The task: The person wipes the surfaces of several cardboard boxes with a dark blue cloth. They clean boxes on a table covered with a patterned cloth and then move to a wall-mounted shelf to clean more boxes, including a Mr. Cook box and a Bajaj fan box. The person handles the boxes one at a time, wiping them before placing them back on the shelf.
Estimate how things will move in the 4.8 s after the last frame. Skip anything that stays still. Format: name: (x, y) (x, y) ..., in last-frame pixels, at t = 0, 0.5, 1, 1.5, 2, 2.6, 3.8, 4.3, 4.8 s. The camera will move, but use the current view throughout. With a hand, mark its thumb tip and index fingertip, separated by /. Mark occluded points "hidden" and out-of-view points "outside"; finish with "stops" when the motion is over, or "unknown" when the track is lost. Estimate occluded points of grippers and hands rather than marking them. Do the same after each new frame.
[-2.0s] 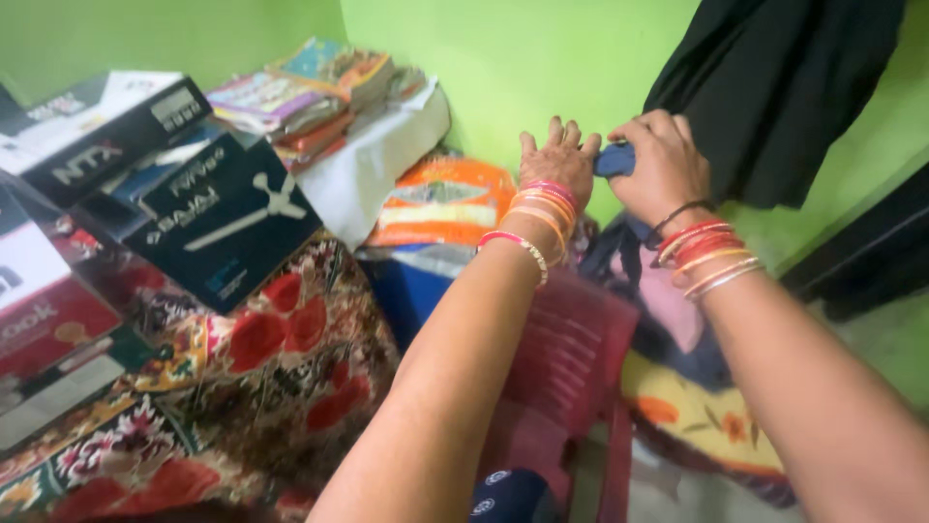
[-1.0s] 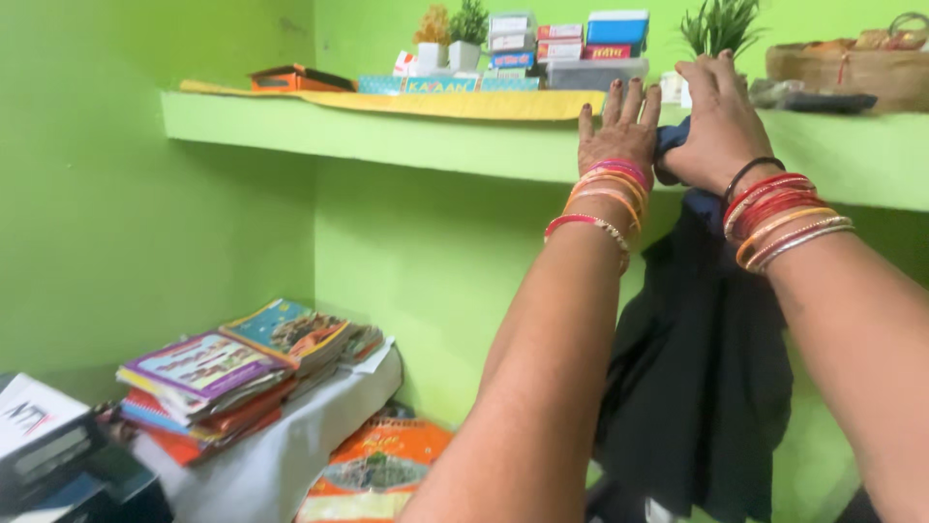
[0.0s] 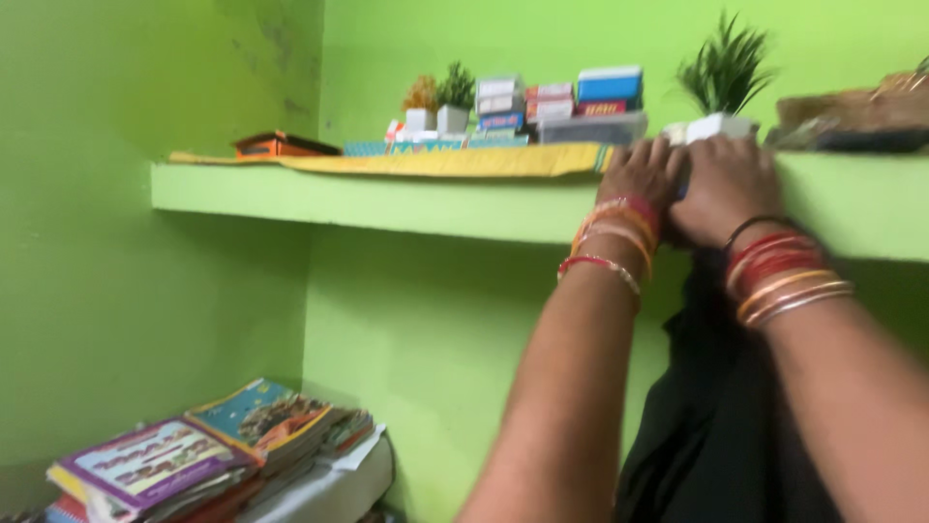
dark blue cloth: (682, 189) (692, 305) (670, 222) (491, 142) (387, 130) (314, 221) (350, 242) (302, 245) (202, 231)
left hand: (666, 198)/(677, 148) (672, 290)/(673, 245) (614, 130)/(623, 121) (456, 53)/(484, 80) (316, 141)/(322, 149) (311, 246)/(295, 230) (258, 247)/(240, 242) (257, 254)/(240, 245) (245, 248)/(212, 217)
right hand: (674, 198)/(691, 157) (691, 300)/(698, 250) (650, 156)/(643, 141) (469, 118)/(465, 44) (364, 102)/(363, 52) (321, 222)/(296, 194) (343, 217)/(348, 218) (318, 244)/(302, 247) (232, 232)/(220, 226)

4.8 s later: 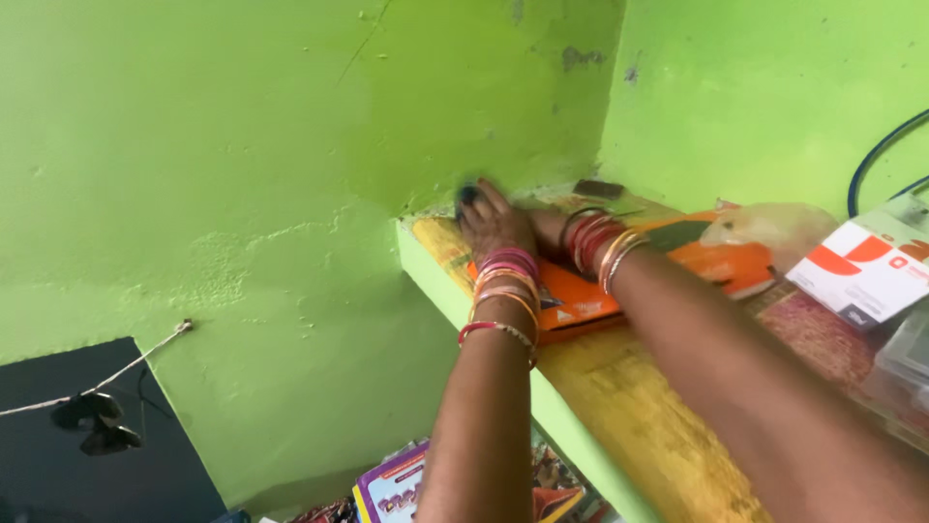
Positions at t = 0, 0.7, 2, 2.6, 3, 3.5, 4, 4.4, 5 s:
dark blue cloth: (469, 198) (565, 204) (635, 177) (580, 230) (606, 257) (755, 216) (681, 305) (681, 292) (752, 359)
small white and orange box: (864, 269) (864, 269) (864, 269) (864, 269) (864, 269) (864, 269) (864, 269) (864, 269) (851, 211)
left hand: (522, 230)/(483, 176) (567, 243)/(519, 185) (562, 239)/(555, 187) (566, 242)/(556, 198) (557, 231)/(553, 225) (633, 259)/(631, 225) (606, 316)/(587, 243) (597, 320)/(588, 255) (781, 233)/(795, 188)
right hand: (507, 203)/(491, 187) (593, 178)/(591, 162) (653, 144)/(661, 156) (574, 217)/(579, 214) (622, 216)/(596, 197) (784, 147)/(747, 135) (690, 262)/(673, 247) (685, 271)/(675, 262) (720, 272)/(748, 266)

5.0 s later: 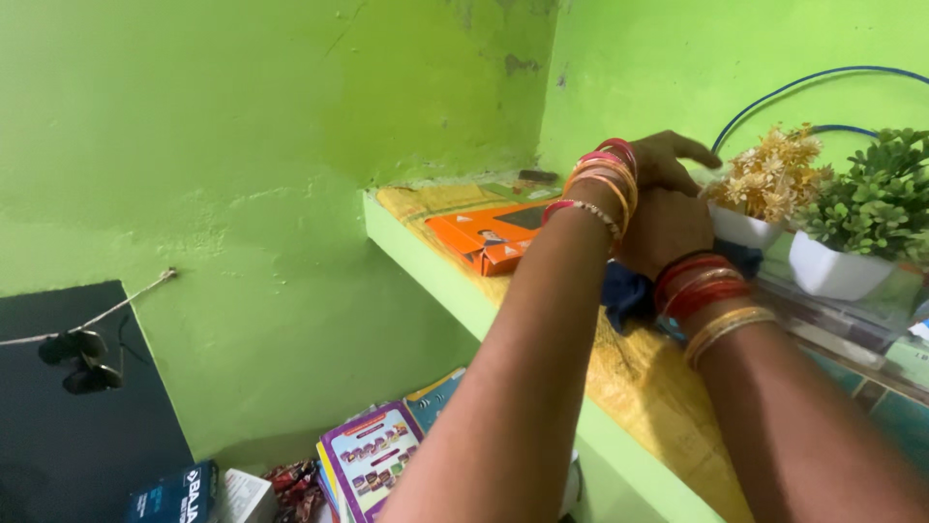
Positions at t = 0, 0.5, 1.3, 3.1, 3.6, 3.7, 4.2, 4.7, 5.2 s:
dark blue cloth: (631, 291) (645, 280) (655, 257) (716, 81) (646, 145) (628, 136) (541, 230) (556, 233) (345, 309)
small white and orange box: (702, 183) (718, 174) (672, 118) (670, 254) (647, 270) (640, 274) (640, 274) (640, 274) hidden
left hand: (659, 203)/(672, 171) (596, 243)/(599, 229) (644, 140)/(641, 99) (699, 244)/(641, 159) (670, 252)/(628, 186) (616, 230)/(583, 196) (522, 246)/(512, 241) (529, 219)/(506, 207) (281, 218)/(310, 230)
right hand: (607, 225)/(629, 222) (632, 212)/(647, 204) (659, 166)/(662, 175) outside/(776, 10) (714, 92)/(663, 83) (697, 85)/(649, 76) (540, 238)/(533, 230) (569, 173)/(547, 164) (276, 260)/(281, 244)

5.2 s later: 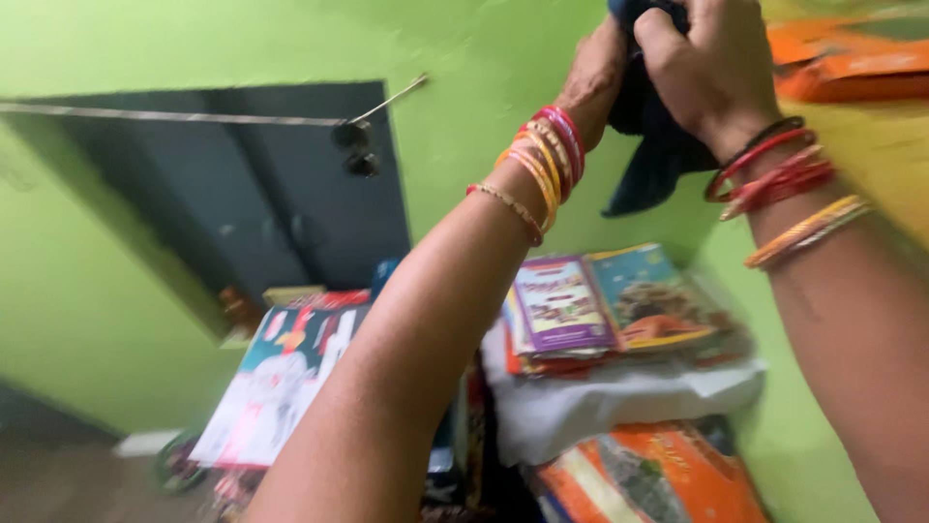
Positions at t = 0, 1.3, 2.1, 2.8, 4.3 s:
dark blue cloth: (653, 116) (416, 405) (377, 391) (314, 457) (219, 276)
Mr. Cook pressure cooker box: (276, 385) (276, 385) (276, 385) (282, 359) (85, 207)
left hand: (607, 18)/(620, 41) (390, 376)/(377, 360) (366, 360)/(350, 358) (300, 402)/(255, 389) (155, 235)/(108, 257)
right hand: (659, 22)/(662, 10) (397, 369)/(409, 336) (373, 359)/(370, 351) (302, 413)/(336, 398) (204, 243)/(205, 213)

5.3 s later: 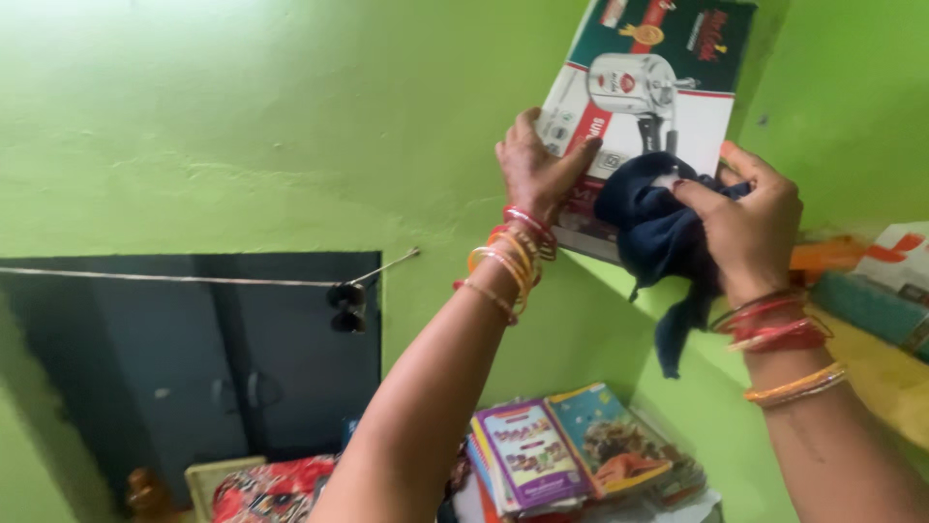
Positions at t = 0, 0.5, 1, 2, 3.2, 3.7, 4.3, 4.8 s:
dark blue cloth: (660, 232) (707, 264) (722, 274) (695, 259) (510, 347) (455, 517) outside outside
Mr. Cook pressure cooker box: (646, 116) (699, 178) (716, 189) (709, 185) hidden hidden hidden hidden
black and white NTX Boom Box carton: outside outside outside outside outside outside outside (349, 518)
left hand: (595, 147)/(536, 117) (714, 145)/(631, 138) (715, 212)/(654, 159) (676, 215)/(643, 196) (494, 316)/(497, 321) (417, 483)/(401, 477) outside outside
right hand: (680, 187)/(717, 150) (698, 194)/(709, 163) (715, 223)/(712, 210) (701, 212)/(705, 212) (501, 311)/(498, 305) (426, 468)/(430, 466) outside outside

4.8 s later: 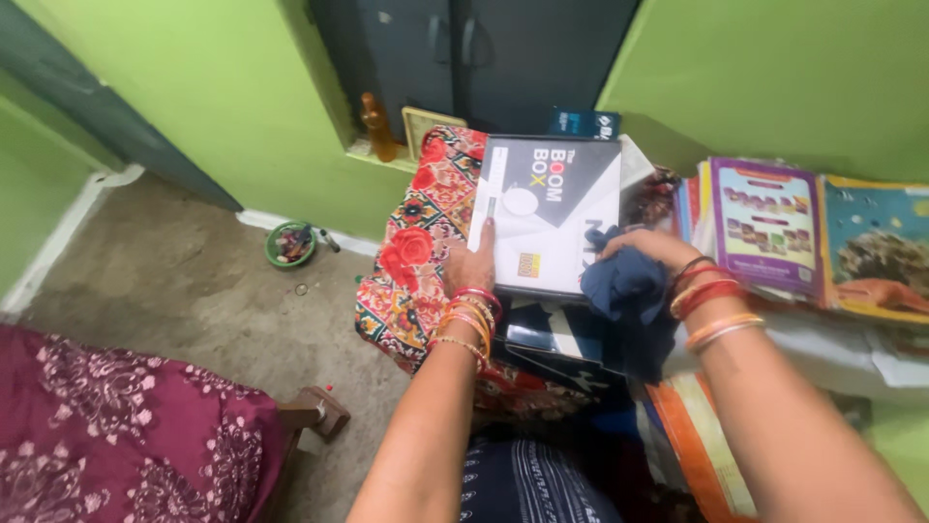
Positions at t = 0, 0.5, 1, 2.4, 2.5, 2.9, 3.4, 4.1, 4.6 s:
dark blue cloth: (629, 295) (517, 293) (511, 308) (742, 194) (831, 148) outside outside outside outside
black and white NTX Boom Box carton: (549, 215) (443, 229) (439, 256) (496, 270) stops
long flat Bajaj fan blade box: (585, 125) (585, 125) (585, 125) (716, 76) (801, 27) outside outside outside outside
left hand: (494, 223)/(473, 246) (418, 248)/(393, 258) (479, 258)/(462, 254) (671, 97)/(635, 92) (733, 54)/(694, 51) outside outside outside outside
right hand: (606, 249)/(603, 258) (496, 252)/(504, 251) (493, 270)/(503, 256) (763, 130)/(766, 127) (865, 78)/(867, 80) outside outside outside outside

